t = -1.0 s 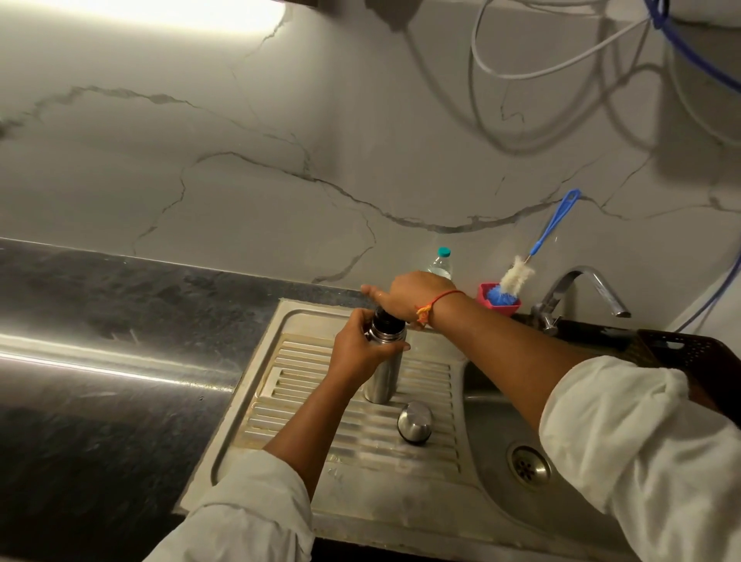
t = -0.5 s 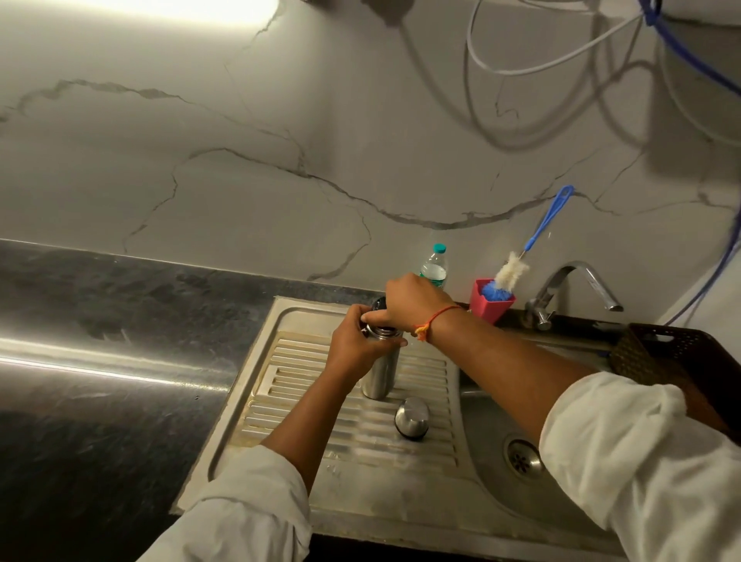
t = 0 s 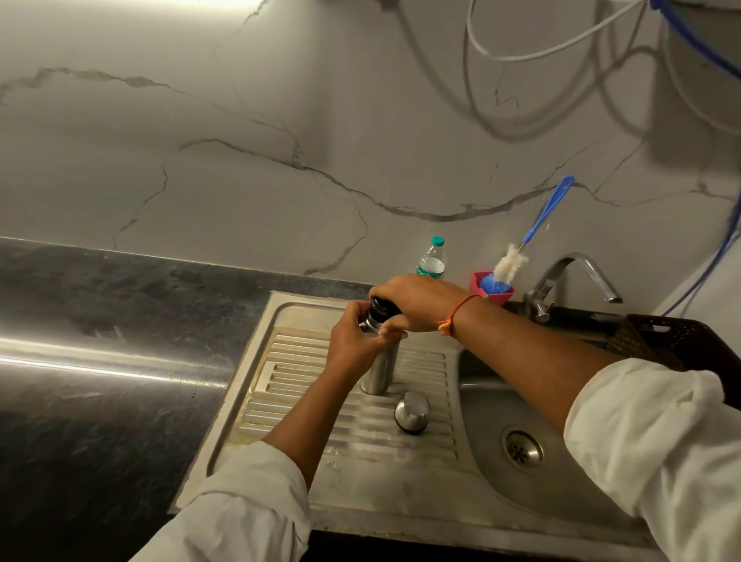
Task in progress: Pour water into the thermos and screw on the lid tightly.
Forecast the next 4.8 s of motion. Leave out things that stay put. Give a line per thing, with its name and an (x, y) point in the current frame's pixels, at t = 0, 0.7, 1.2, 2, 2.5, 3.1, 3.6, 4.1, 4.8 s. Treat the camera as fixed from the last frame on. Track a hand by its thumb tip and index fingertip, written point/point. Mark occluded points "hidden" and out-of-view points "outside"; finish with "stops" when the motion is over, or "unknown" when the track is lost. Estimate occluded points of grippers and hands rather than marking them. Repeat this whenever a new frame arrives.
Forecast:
steel thermos cup lid: (411, 413) (411, 413) (411, 413) (431, 332) (387, 300) (379, 310) stops
left hand: (402, 335)/(377, 312) (397, 334)/(376, 313) (397, 365)/(364, 319) (389, 364)/(357, 320) (395, 347)/(376, 314) stops
right hand: (377, 328)/(374, 303) (362, 294)/(393, 291) (397, 366)/(415, 358) (419, 348)/(432, 312) (397, 318)/(371, 277) (377, 321)/(380, 290) (366, 308)/(373, 284) (375, 310)/(391, 293) (398, 315)/(367, 307)

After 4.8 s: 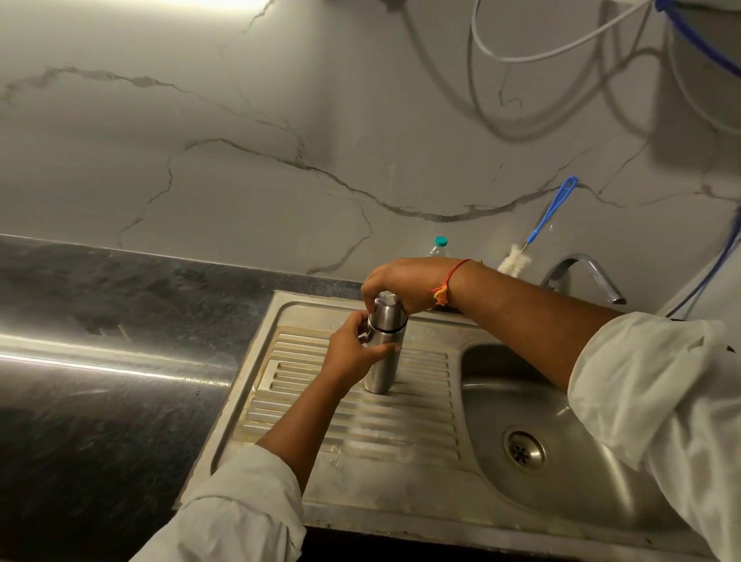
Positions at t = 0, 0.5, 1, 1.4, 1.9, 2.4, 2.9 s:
right hand: (401, 315)/(370, 306) (401, 315)/(370, 302) (364, 283)/(395, 302) (362, 285)/(394, 301) (381, 320)/(375, 294) (376, 326)/(363, 292) (363, 305)/(383, 290)

